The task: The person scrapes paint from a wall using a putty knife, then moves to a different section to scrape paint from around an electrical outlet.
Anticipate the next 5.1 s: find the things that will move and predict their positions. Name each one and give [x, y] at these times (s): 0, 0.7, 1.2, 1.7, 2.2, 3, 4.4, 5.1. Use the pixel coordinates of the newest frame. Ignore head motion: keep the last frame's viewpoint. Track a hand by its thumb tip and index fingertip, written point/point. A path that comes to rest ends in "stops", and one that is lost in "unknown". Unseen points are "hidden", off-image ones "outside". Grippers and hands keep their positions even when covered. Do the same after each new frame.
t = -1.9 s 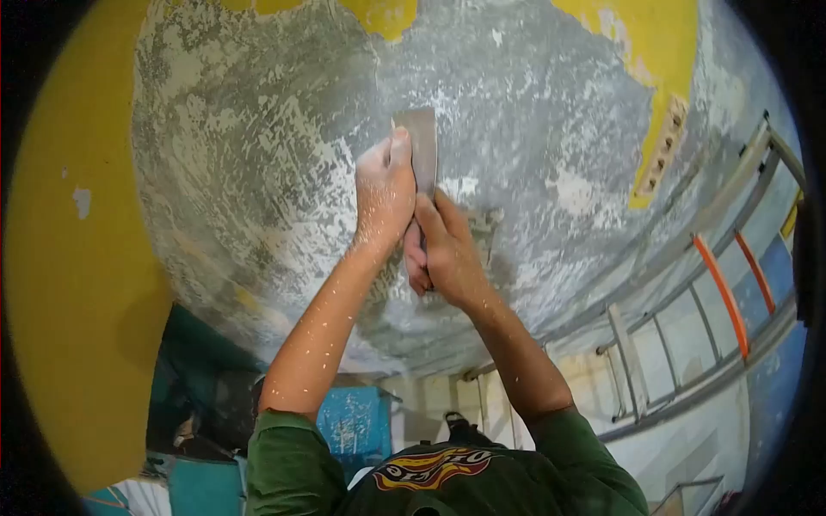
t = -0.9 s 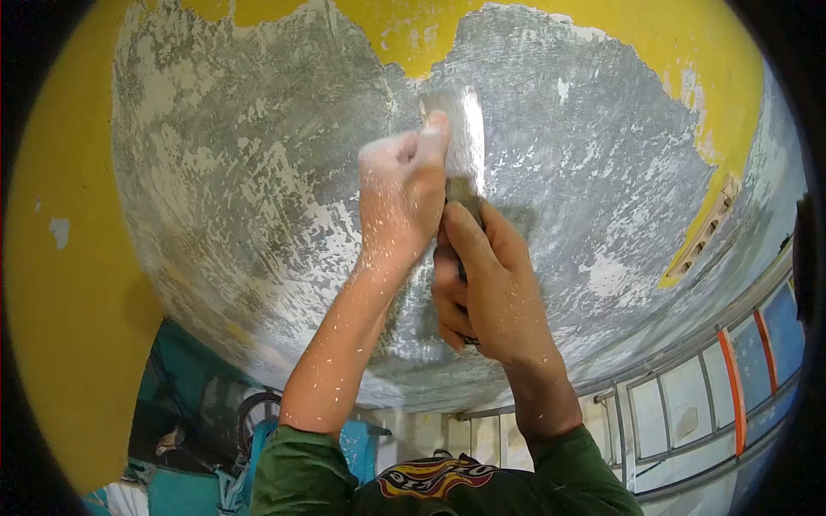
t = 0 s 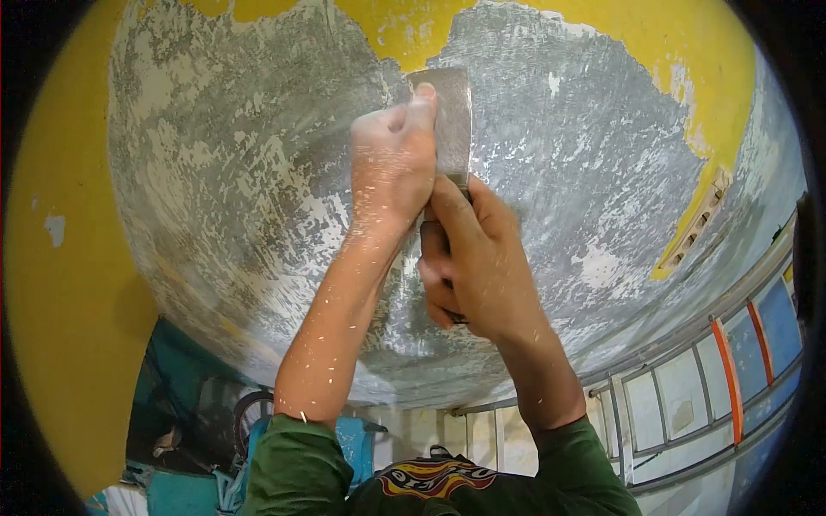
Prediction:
metal putty knife with black handle: [453, 178] [444, 168] [450, 177] [460, 184] [448, 176] [434, 178] [442, 170] [462, 178]
left hand: [426, 92]/[421, 156] [417, 80]/[408, 147] [427, 89]/[417, 154] [432, 83]/[421, 152] [421, 89]/[422, 143] [408, 86]/[405, 150] [419, 70]/[414, 140] [438, 81]/[434, 150]
right hand: [444, 182]/[437, 217] [433, 170]/[426, 209] [440, 178]/[429, 213] [451, 182]/[441, 224] [439, 183]/[429, 221] [422, 182]/[415, 222] [432, 164]/[421, 208] [455, 176]/[443, 216]

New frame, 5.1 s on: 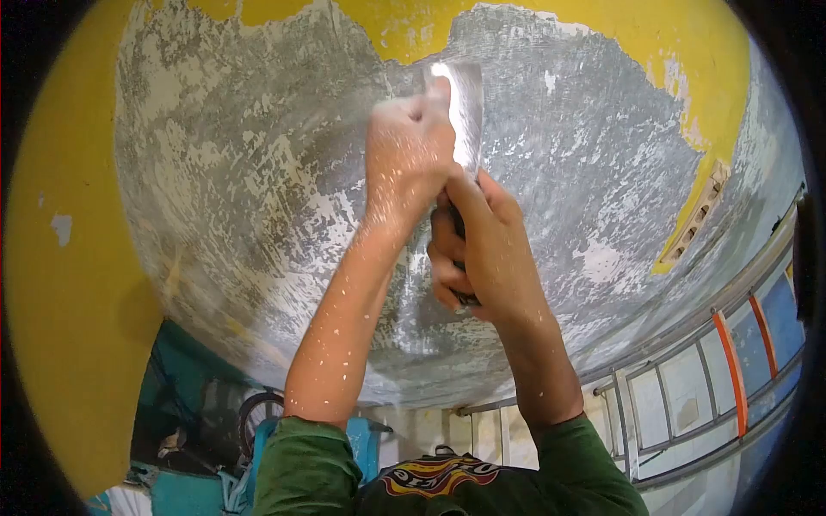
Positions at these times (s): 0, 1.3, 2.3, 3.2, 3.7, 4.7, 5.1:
metal putty knife with black handle: [463, 172] [445, 182] [415, 165] [395, 164] [390, 167] [405, 184] [420, 166]
left hand: [439, 80]/[436, 146] [414, 85]/[411, 148] [406, 72]/[403, 123] [388, 67]/[388, 121] [385, 72]/[379, 127] [399, 85]/[387, 144] [407, 77]/[401, 138]
right hand: [457, 170]/[446, 208] [432, 170]/[430, 212] [402, 160]/[395, 199] [375, 161]/[370, 192] [375, 158]/[362, 189] [389, 177]/[378, 214] [414, 159]/[408, 202]

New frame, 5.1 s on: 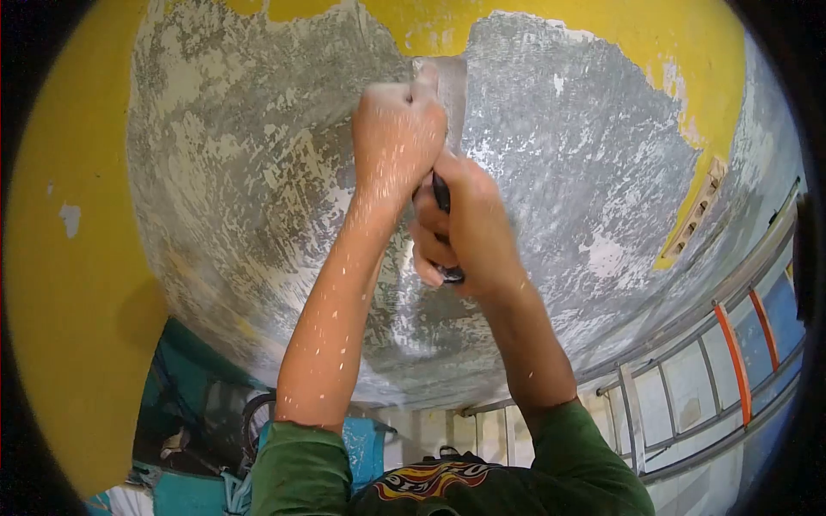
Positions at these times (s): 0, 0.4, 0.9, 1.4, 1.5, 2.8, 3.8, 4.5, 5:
metal putty knife with black handle: [444, 159] [461, 158] [490, 142] [489, 153] [486, 152] [493, 146] [416, 179] [375, 151] [367, 144]
left hand: [431, 76]/[423, 133] [449, 61]/[441, 123] [460, 52]/[466, 114] [463, 67]/[457, 124] [461, 60]/[451, 116] [461, 64]/[459, 125] [425, 77]/[404, 136] [401, 56]/[375, 109] [398, 57]/[364, 107]
right hand: [441, 151]/[434, 190] [464, 146]/[455, 185] [492, 134]/[492, 172] [484, 146]/[489, 186] [482, 139]/[485, 177] [501, 147]/[507, 181] [403, 162]/[399, 185] [367, 134]/[346, 163] [356, 138]/[334, 171]

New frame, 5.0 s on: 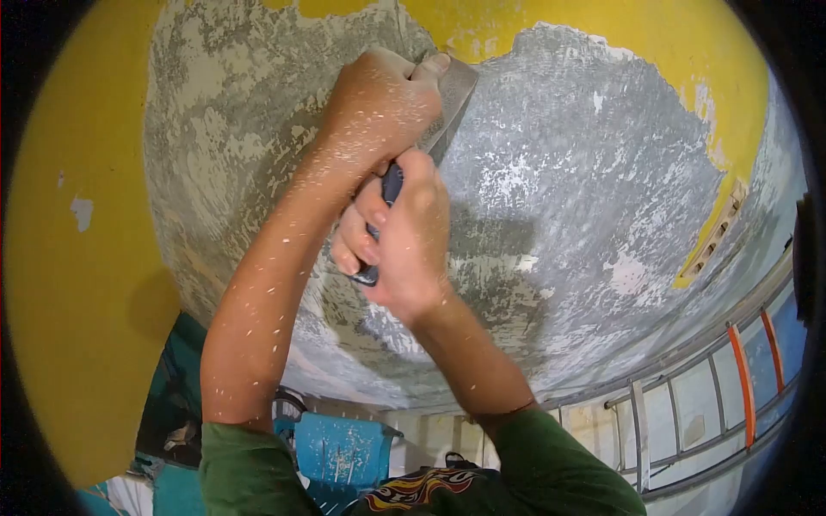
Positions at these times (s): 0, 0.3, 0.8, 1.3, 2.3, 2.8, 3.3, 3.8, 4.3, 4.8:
metal putty knife with black handle: [407, 155] [401, 152] [412, 159] [447, 189] [501, 168] [518, 190] [527, 127] [511, 161] [495, 160] [479, 165]
left hand: [440, 63]/[402, 115] [439, 58]/[401, 107] [444, 71]/[400, 118] [459, 83]/[431, 142] [491, 65]/[480, 124] [498, 87]/[493, 145] [503, 31]/[491, 86] [488, 55]/[474, 110] [488, 58]/[481, 121] [472, 60]/[460, 115]
right hand: [396, 148]/[373, 183] [392, 145]/[373, 184] [407, 157]/[382, 190] [444, 165]/[428, 195] [500, 162]/[495, 192] [513, 190]/[518, 215] [530, 127]/[535, 164] [505, 156]/[512, 192] [490, 155]/[497, 189] [477, 167]/[482, 200]

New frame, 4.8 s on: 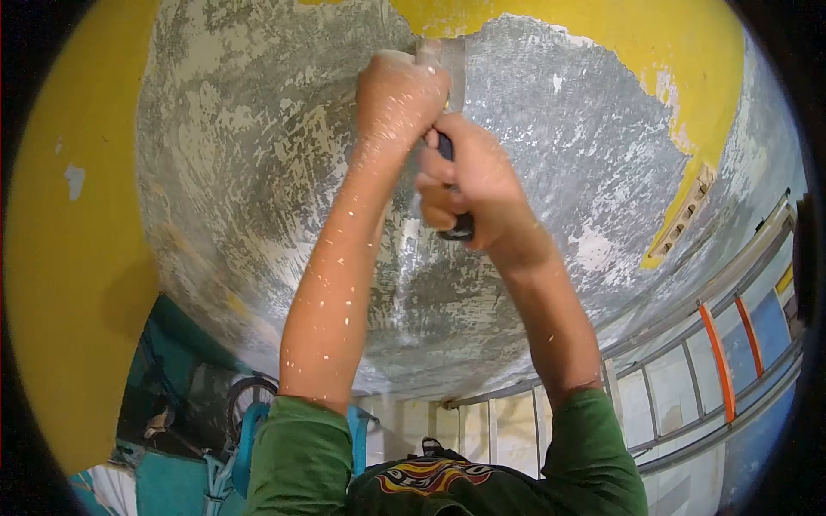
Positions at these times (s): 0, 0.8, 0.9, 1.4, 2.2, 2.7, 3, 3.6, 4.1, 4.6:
metal putty knife with black handle: [444, 129] [441, 146] [435, 123] [440, 158] [410, 121] [427, 139] [441, 153] [495, 149] [501, 118] [488, 111]
left hand: [442, 44]/[431, 91] [440, 58]/[424, 101] [437, 36]/[421, 83] [438, 70]/[421, 114] [416, 38]/[399, 77] [431, 54]/[414, 95] [445, 68]/[426, 106] [475, 60]/[469, 105] [485, 37]/[474, 86] [467, 27]/[455, 75]
right hand: [440, 126]/[443, 152] [434, 134]/[433, 168] [433, 109]/[427, 138] [431, 146]/[431, 172] [401, 105]/[394, 132] [419, 121]/[414, 146] [436, 141]/[431, 170] [486, 147]/[491, 170] [496, 121]/[505, 142] [480, 105]/[489, 131]

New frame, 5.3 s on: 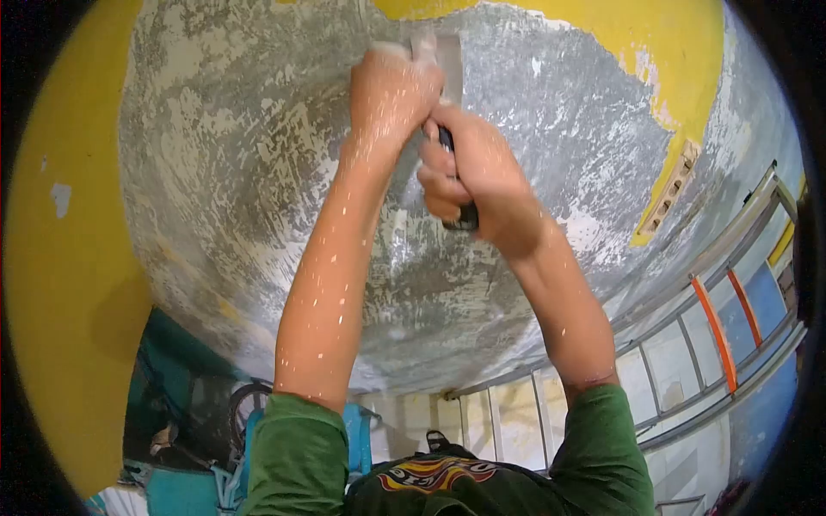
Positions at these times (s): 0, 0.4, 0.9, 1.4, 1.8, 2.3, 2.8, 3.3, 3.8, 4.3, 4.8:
metal putty knife with black handle: [444, 125] [423, 134] [398, 140] [383, 105] [351, 119] [360, 96] [388, 100] [393, 119] [499, 466] [522, 477] outside
left hand: [438, 44]/[420, 92] [425, 49]/[405, 93] [409, 49]/[385, 92] [400, 24]/[370, 63] [380, 37]/[352, 66] [392, 23]/[365, 53] [407, 21]/[379, 42] [403, 32]/[377, 74] [360, 462]/[352, 448] [491, 495]/[488, 483] outside
right hand: [437, 112]/[437, 133] [415, 119]/[415, 146] [392, 122]/[387, 151] [370, 89]/[363, 109] [342, 103]/[328, 124] [355, 79]/[346, 115] [379, 85]/[373, 120] [394, 96]/[381, 140] [494, 470]/[494, 483] [510, 473]/[495, 466] outside

